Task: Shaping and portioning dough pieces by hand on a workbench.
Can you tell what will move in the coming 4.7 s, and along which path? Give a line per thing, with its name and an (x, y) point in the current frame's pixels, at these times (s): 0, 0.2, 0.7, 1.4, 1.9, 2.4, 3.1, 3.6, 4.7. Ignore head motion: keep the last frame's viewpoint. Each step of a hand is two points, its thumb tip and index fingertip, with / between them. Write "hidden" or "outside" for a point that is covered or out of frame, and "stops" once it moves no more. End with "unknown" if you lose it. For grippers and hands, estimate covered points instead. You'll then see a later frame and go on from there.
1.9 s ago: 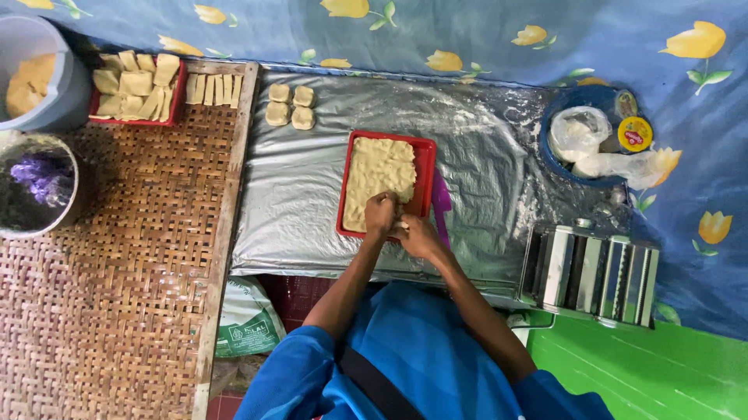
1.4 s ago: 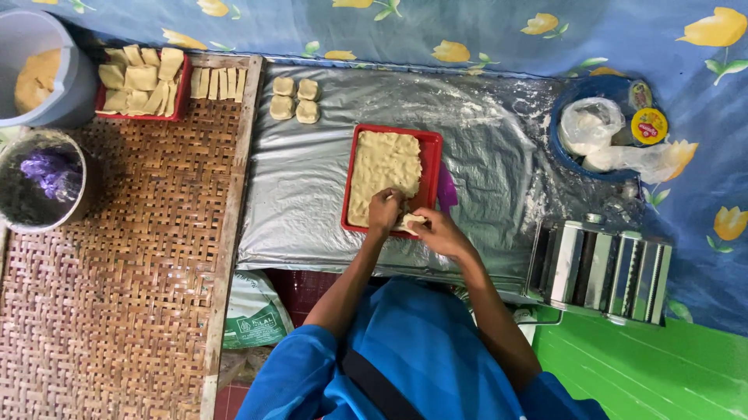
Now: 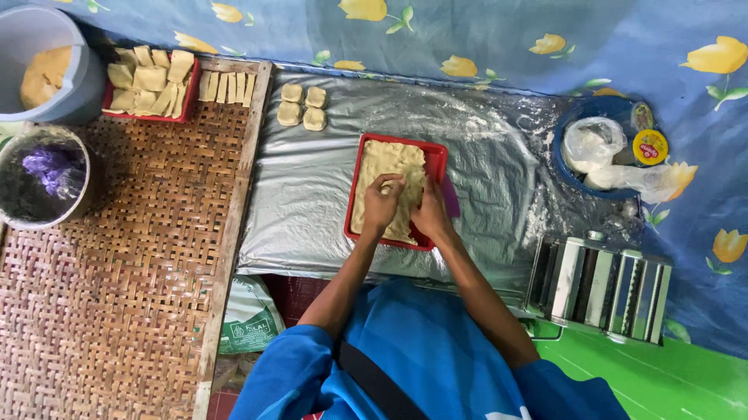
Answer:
left hand: (401, 181)/(401, 175) (405, 192)/(410, 173) (403, 188)/(406, 171) (405, 194)/(411, 169) (405, 193)/(410, 168) (409, 190)/(411, 167) (407, 191)/(412, 168) (405, 173)/(418, 159) (385, 159)/(415, 191)
right hand: (410, 203)/(425, 172) (408, 203)/(427, 174) (406, 175)/(419, 181) (409, 171)/(418, 178) (412, 171)/(417, 177) (417, 177)/(418, 170) (417, 188)/(422, 179) (432, 182)/(428, 170) (409, 184)/(415, 173)

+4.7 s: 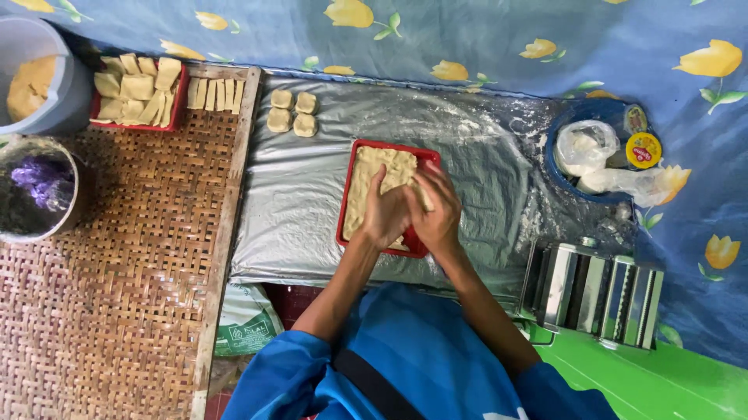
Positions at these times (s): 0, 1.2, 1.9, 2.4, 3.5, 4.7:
hand-sized lump of pale dough: (418, 198) (406, 205) (383, 199) (409, 182) (409, 186) (406, 192)
left hand: (381, 165)/(412, 197) (399, 184)/(414, 202) (367, 169)/(387, 200) (410, 178)/(412, 175) (424, 189)/(414, 176) (409, 194)/(400, 180)
right hand: (405, 189)/(411, 178) (436, 186)/(429, 178) (442, 187)/(424, 189) (422, 193)/(421, 180) (432, 189)/(432, 182) (453, 213)/(451, 211)

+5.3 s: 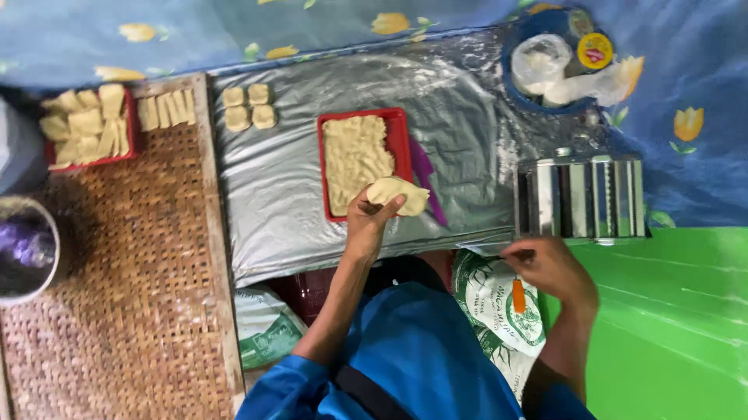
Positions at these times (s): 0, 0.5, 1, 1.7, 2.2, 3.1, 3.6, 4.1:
hand-sized lump of pale dough: (399, 195) (383, 209) (365, 197) (360, 203) (370, 199) (374, 230) (376, 218) (383, 231)
left hand: (407, 200)/(395, 186) (394, 213)/(381, 199) (376, 204)/(361, 195) (377, 211)/(374, 198) (359, 203)/(374, 196) (393, 232)/(392, 218) (372, 216)/(376, 205) (353, 201)/(376, 188)
right hand: (504, 260)/(500, 257) (408, 215)/(410, 202) (380, 216)/(388, 186) (368, 222)/(368, 206) (393, 233)/(394, 212) (373, 211)/(360, 199) (373, 211)/(360, 195) (409, 191)/(391, 218)

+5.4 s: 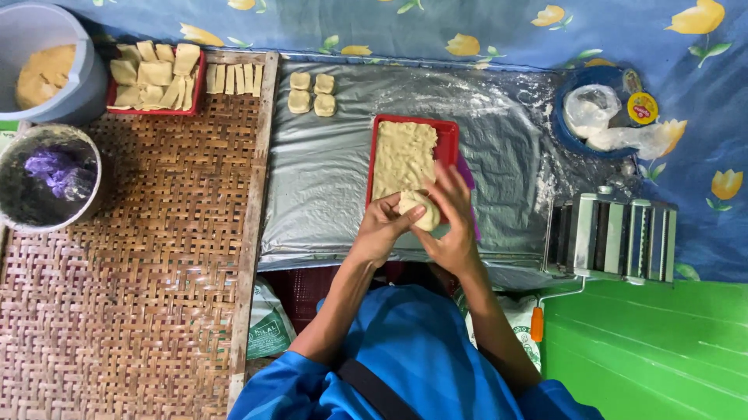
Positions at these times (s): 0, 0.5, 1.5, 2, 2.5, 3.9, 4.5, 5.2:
hand-sized lump of pale dough: (418, 210) (416, 212) (444, 187) (453, 161) (452, 152) (444, 159) (428, 150) (427, 154)
left hand: (425, 208)/(424, 197) (428, 217)/(417, 181) (444, 177)/(445, 183) (462, 163)/(455, 156) (448, 140)/(446, 141) (452, 155)/(443, 148) (441, 144)/(432, 143) (433, 141)/(429, 144)
right hand: (410, 220)/(425, 183) (406, 229)/(417, 182) (425, 213)/(436, 151) (439, 186)/(439, 139) (450, 171)/(450, 126) (429, 175)/(423, 142) (428, 171)/(428, 123) (430, 170)/(431, 131)

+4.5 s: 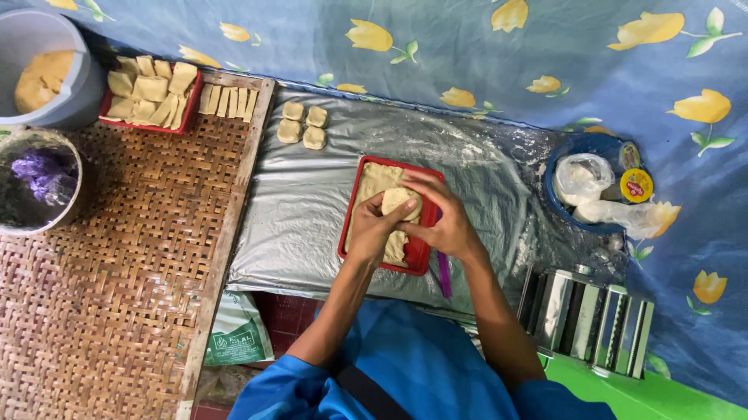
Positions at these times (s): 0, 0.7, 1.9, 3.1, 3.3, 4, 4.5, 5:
right hand: (395, 229)/(401, 180) (398, 228)/(404, 188) (425, 194)/(421, 185) (427, 206)/(422, 197) (433, 217)/(423, 194) (422, 211)/(417, 191) (408, 230)/(421, 187) (412, 228)/(419, 182)

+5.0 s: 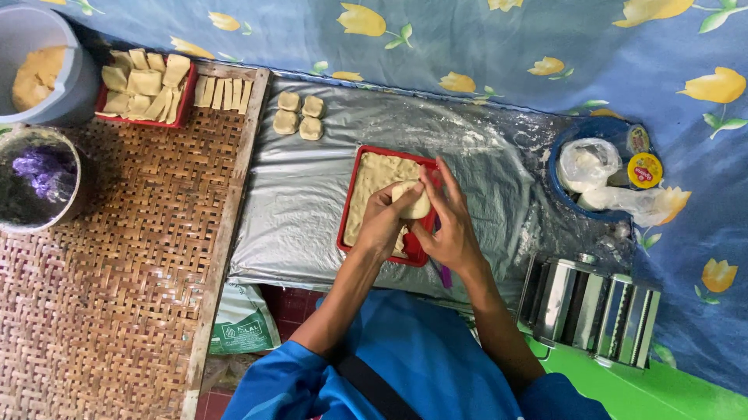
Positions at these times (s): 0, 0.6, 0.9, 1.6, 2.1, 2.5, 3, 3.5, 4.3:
hand-sized lump of pale dough: (410, 199) (414, 205) (418, 208) (429, 206) (426, 208) (428, 214) (425, 216) (429, 201) (417, 209)
left hand: (424, 190)/(422, 187) (435, 206)/(425, 185) (433, 209)/(425, 186) (437, 206)/(426, 189) (429, 205)/(425, 202) (436, 212)/(434, 206) (427, 208)/(426, 205) (431, 205)/(427, 196) (413, 193)/(419, 203)
right hand: (412, 218)/(418, 172) (417, 226)/(415, 179) (411, 227)/(416, 189) (414, 211)/(415, 182) (405, 232)/(416, 186) (400, 238)/(401, 192) (399, 236)/(398, 196) (407, 213)/(414, 179) (392, 233)/(400, 189)

